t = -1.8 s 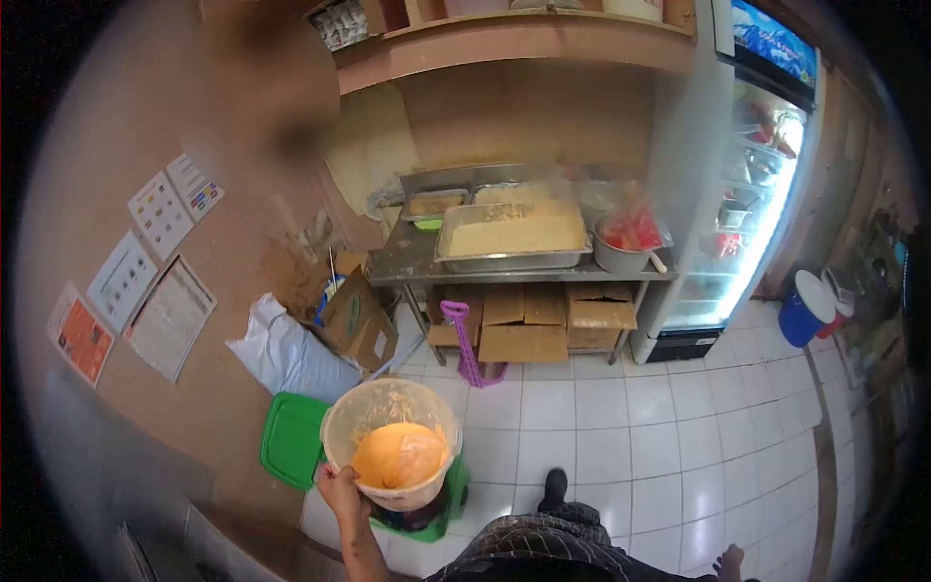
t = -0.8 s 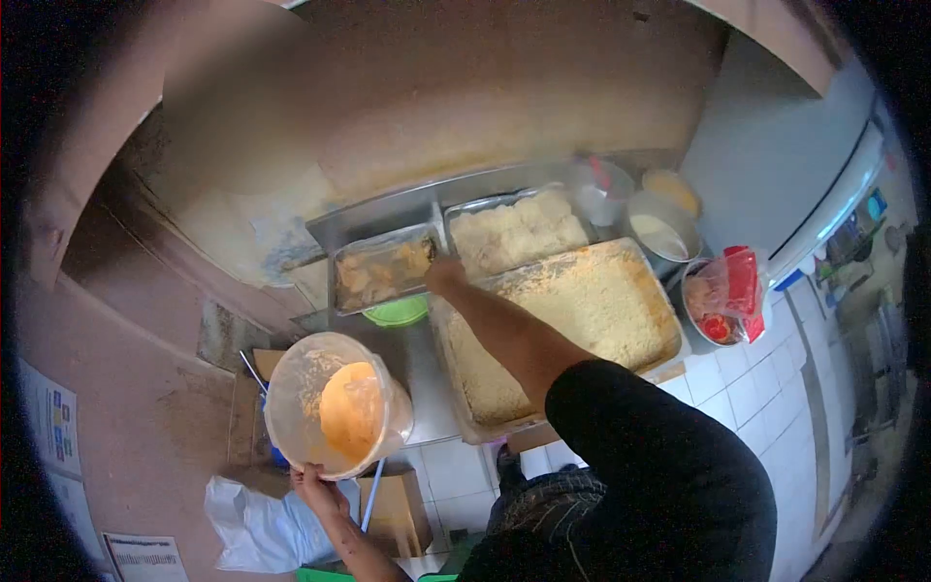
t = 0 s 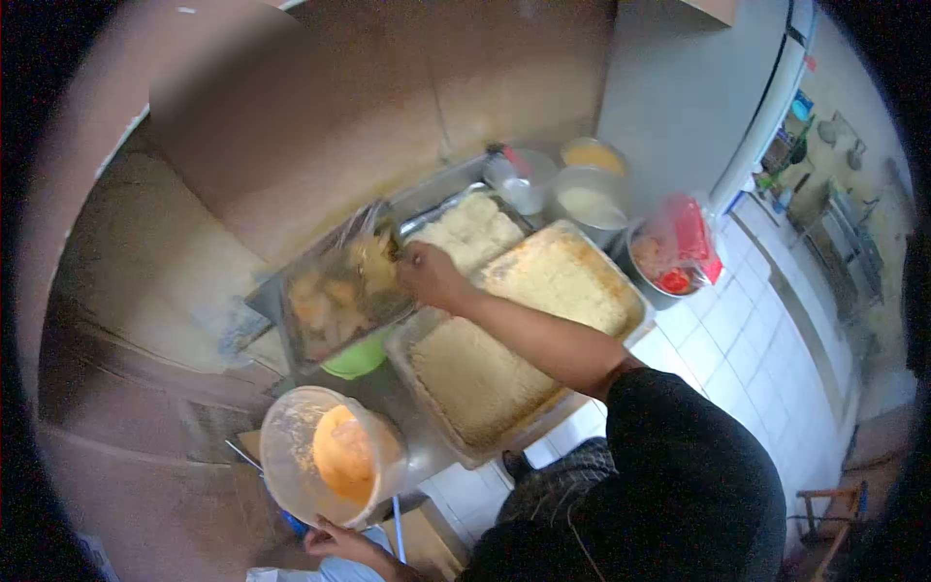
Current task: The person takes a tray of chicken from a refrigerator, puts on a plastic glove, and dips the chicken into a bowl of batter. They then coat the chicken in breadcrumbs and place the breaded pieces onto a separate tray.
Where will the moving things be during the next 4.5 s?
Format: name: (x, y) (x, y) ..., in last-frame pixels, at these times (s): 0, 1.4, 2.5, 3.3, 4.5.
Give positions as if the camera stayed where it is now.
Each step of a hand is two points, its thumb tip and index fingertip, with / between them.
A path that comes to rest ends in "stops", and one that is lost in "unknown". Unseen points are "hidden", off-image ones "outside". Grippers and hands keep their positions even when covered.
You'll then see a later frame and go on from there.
clear plastic tub of orange sauce: (333, 457) (373, 447) stops
plastic-wrapped metal tray of chicken: (345, 291) (720, 213) (795, 86) (782, 78) (781, 74)
glass refrigerator door: (778, 124) (750, 135) (826, 165) stops
left hand: (317, 523)/(315, 527) (742, 256)/(724, 243) (800, 98)/(789, 89) (769, 89)/(791, 85) (796, 148)/(796, 140)
right hand: (397, 267)/(407, 268) (760, 176)/(749, 178) (820, 266)/(815, 266) (771, 75)/(766, 68) (784, 156)/(785, 156)

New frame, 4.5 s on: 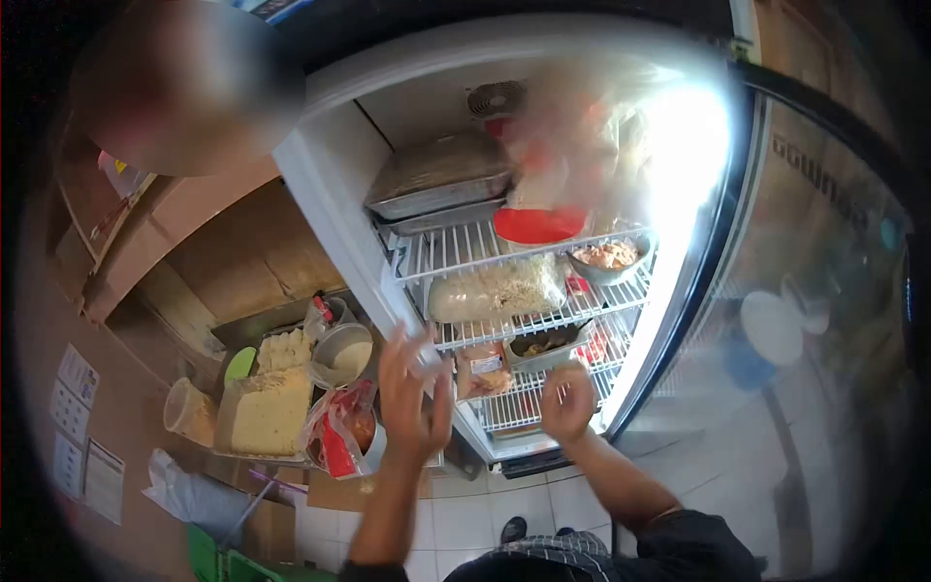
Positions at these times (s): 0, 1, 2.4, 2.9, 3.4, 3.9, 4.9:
clear plastic tub of orange sauce: (191, 413) (191, 413) (188, 408) (193, 405) (200, 384) (225, 364) (232, 353)
round green plastic lid: (240, 365) (240, 365) (262, 367) (256, 364) (192, 329) (207, 342) (211, 335)
left hand: (445, 375)/(439, 356) outside (169, 421)/(168, 418) (168, 414)/(169, 412) (173, 392)/(174, 394) (192, 363)/(197, 364) (222, 394)/(225, 395)
right hand: (550, 378)/(555, 377) (488, 564)/(493, 567) (256, 395)/(260, 389) (246, 383)/(252, 381) (180, 354)/(180, 345) (198, 365)/(197, 359) (288, 405)/(291, 400)

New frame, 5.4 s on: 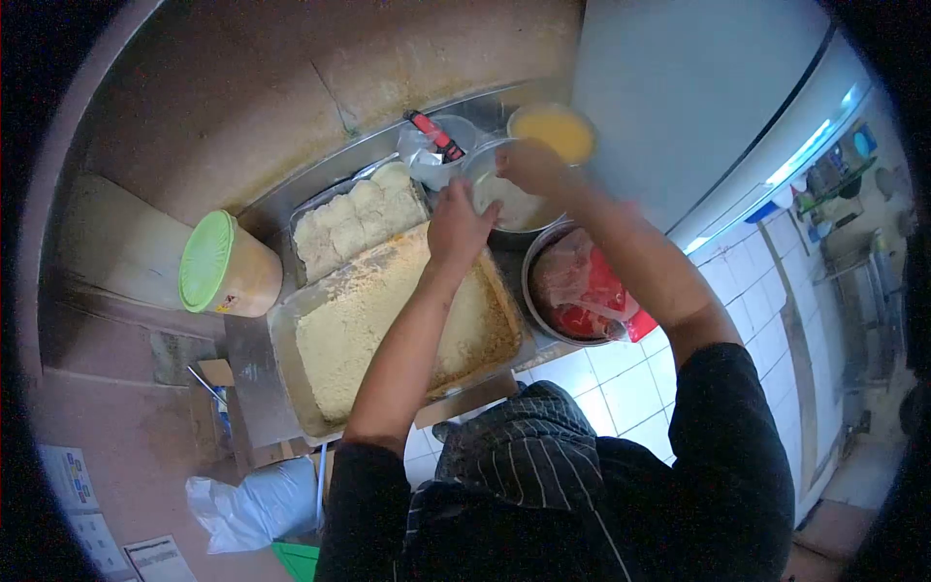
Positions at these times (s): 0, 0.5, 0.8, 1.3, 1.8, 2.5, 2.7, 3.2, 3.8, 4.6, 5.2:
clear plastic glove: hidden hidden hidden (337, 164) (315, 375) (297, 379) (322, 374) (307, 397) stops
clear plastic glove: hidden hidden hidden hidden hidden hidden hidden hidden hidden (369, 202) (347, 247)
left hand: (490, 200)/(467, 189) (506, 227)/(485, 216) (476, 342)/(464, 322) (322, 456)/(323, 453) (338, 365)/(344, 358) (304, 378)/(305, 381) (330, 368)/(330, 359) (329, 440)/(335, 435) (353, 363)/(326, 354) (375, 219)/(363, 208) (328, 286)/(332, 282)
right hand: (502, 174)/(504, 165) (532, 207)/(527, 189) (435, 152)/(447, 148) (350, 164)/(347, 154) (350, 289)/(360, 292) (364, 335)/(372, 333) (364, 267)/(370, 258) (415, 146)/(421, 136) (416, 103)/(424, 95) (368, 157)/(363, 149) (386, 208)/(383, 210)

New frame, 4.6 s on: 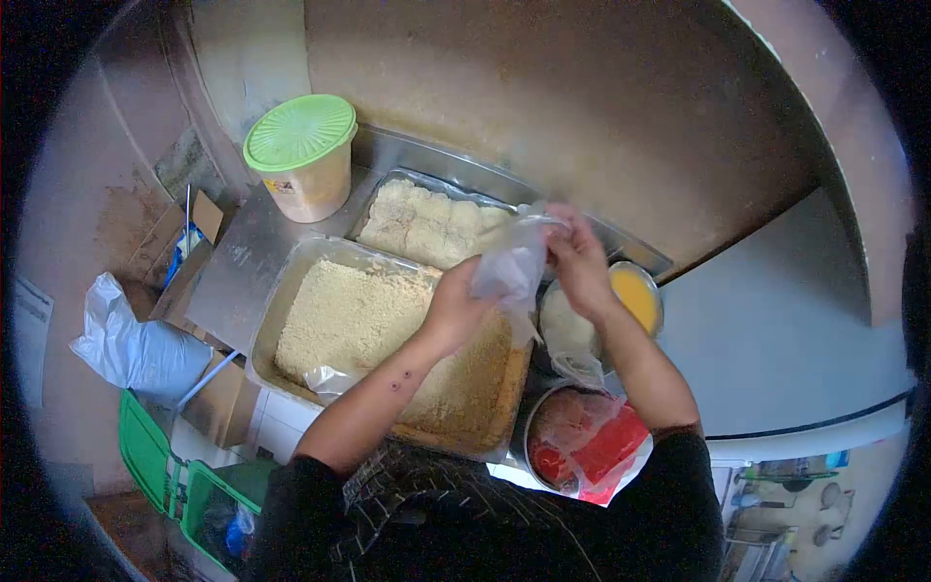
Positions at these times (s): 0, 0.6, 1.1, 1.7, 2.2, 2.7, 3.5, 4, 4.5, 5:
clear plastic glove: (512, 265) (456, 276) (450, 334) (449, 325) (311, 403) (285, 532) outside hidden hidden hidden
left hand: (509, 287)/(502, 264) (415, 294)/(419, 292) (423, 316)/(418, 320) (404, 329)/(388, 340) (275, 391)/(284, 390) (265, 544)/(259, 530) outside outside unknown
right hand: (545, 232)/(544, 217) (513, 278)/(504, 272) (505, 271)/(501, 271) (501, 288)/(504, 279) (578, 217)/(587, 217) (275, 485)/(275, 478) outside unknown

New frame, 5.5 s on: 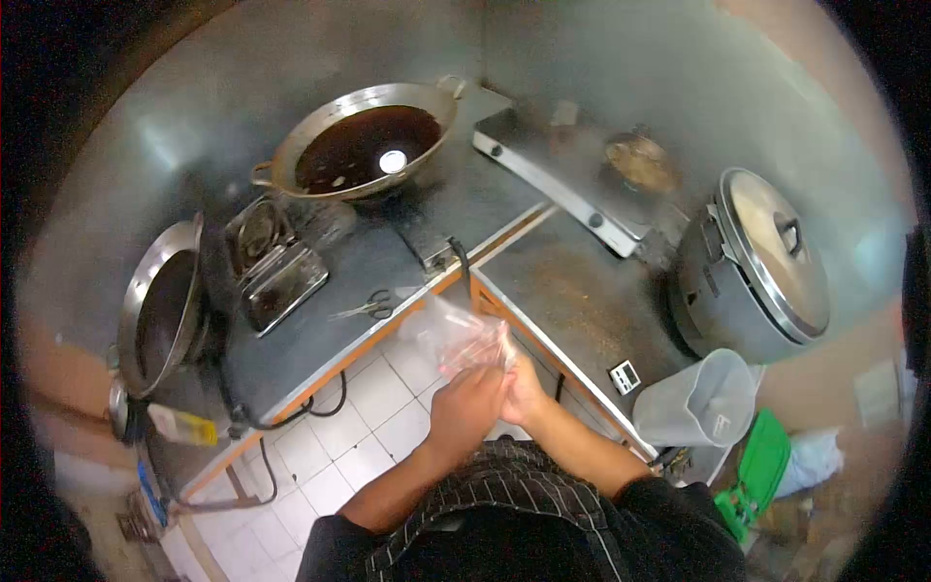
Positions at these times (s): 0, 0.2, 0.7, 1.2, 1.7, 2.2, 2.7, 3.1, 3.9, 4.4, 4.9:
clear plastic glove: (457, 338) (495, 302) (495, 333) (481, 341) (514, 363) (569, 466) hidden hidden hidden hidden hidden
left hand: (511, 381)/(494, 385) (520, 365)/(505, 363) (515, 387)/(506, 384) (506, 414)/(497, 400) (487, 407)/(492, 397) (506, 501)/(510, 498) outside outside outside unknown
right hand: (502, 328)/(462, 333) (539, 312)/(505, 298) (515, 362)/(504, 342) (477, 371)/(482, 356) (542, 394)/(526, 367) (608, 481)/(604, 445) outside outside unknown

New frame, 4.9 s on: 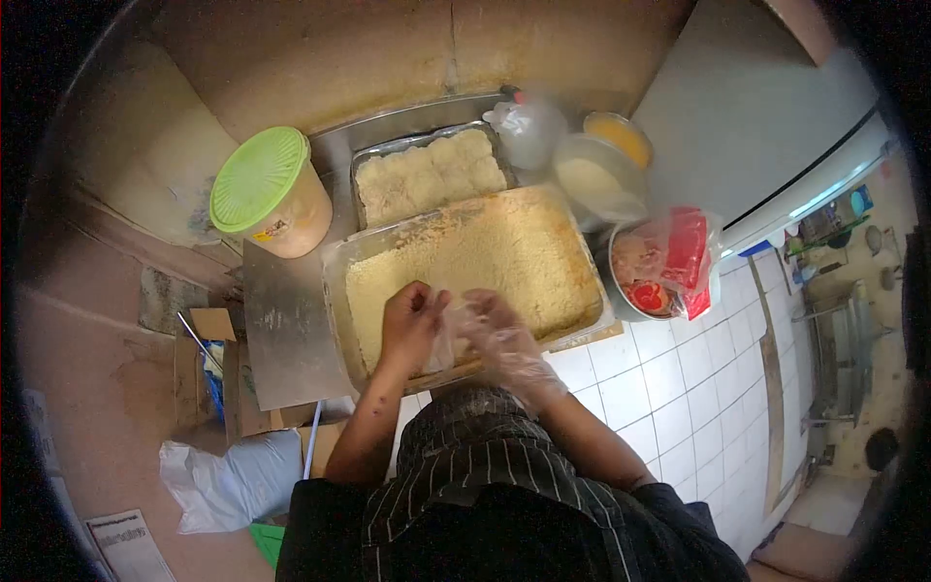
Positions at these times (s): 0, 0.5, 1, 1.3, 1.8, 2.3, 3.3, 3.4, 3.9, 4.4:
clear plastic glove: (452, 329) (417, 272) (383, 278) (380, 265) (439, 299) (596, 302) (654, 329) (647, 311) hidden hidden
left hand: (447, 294)/(429, 311) (398, 316)/(393, 314) (353, 291)/(373, 292) (404, 316)/(406, 304) (442, 317)/(443, 304) (482, 321)/(499, 274) (581, 307)/(549, 269) (587, 276)/(566, 250) (615, 184)/(599, 179) (635, 152)/(627, 148)
right hand: (467, 308)/(469, 317) (449, 292)/(450, 288) (409, 347)/(395, 332) (408, 323)/(401, 309) (458, 345)/(455, 335) (569, 370)/(569, 351) (620, 373)/(619, 365) (615, 363)/(611, 359) (639, 194)/(632, 193) (630, 156)/(609, 162)

